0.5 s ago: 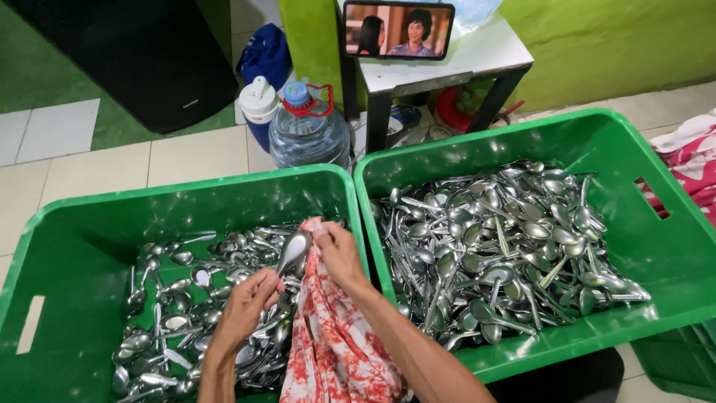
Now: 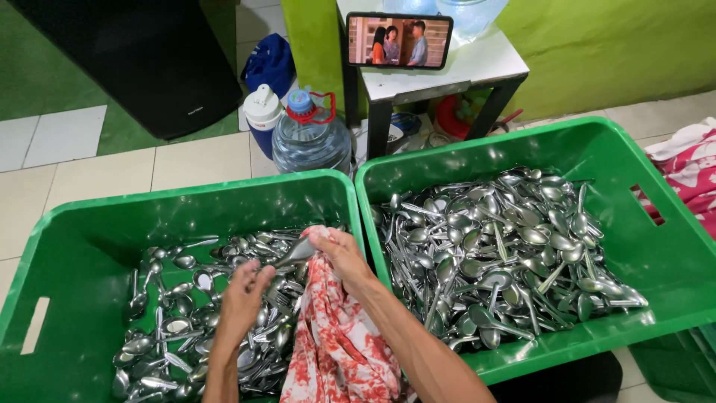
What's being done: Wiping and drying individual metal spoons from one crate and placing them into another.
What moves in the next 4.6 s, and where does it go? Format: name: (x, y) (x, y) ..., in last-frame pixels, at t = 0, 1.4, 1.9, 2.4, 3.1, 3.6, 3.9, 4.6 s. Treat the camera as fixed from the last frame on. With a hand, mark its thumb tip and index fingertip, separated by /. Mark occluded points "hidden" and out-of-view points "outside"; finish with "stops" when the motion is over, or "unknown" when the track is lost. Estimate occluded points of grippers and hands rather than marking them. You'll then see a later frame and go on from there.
red and white floral cloth: (336, 334) (338, 346) (335, 344) (334, 352) (336, 330) (333, 330) (332, 333) (332, 321)
metal spoon: (293, 255) (287, 270) (286, 282) (294, 280) (303, 279) (284, 268) (291, 257) (277, 262)
left hand: (268, 270)/(259, 263) (277, 268)/(296, 278) (292, 284)/(289, 281) (291, 288)/(296, 294) (300, 267)/(304, 252) (278, 271)/(298, 263) (287, 263)/(283, 261) (271, 258)/(297, 270)
right hand: (309, 240)/(302, 242) (306, 242)/(309, 240) (293, 257)/(286, 254) (314, 244)/(303, 236) (316, 233)/(320, 248) (308, 238)/(307, 238) (306, 245)/(322, 251) (320, 226)/(307, 236)

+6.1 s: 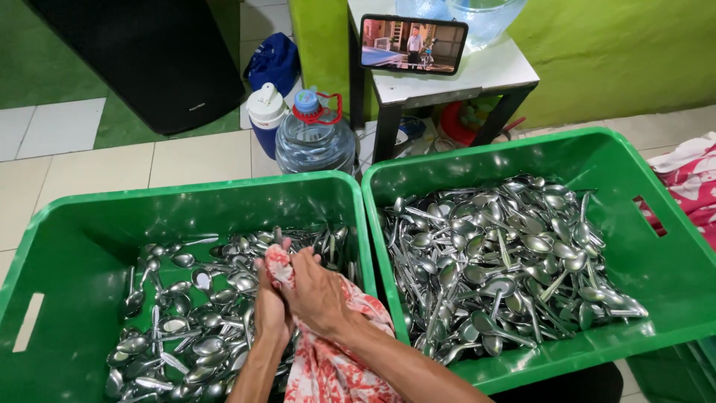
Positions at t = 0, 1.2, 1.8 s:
left hand: (259, 259)/(290, 239) (292, 267)/(276, 247) (292, 263)/(278, 241)
right hand: (282, 272)/(292, 273) (295, 260)/(301, 263) (291, 254)/(286, 241)

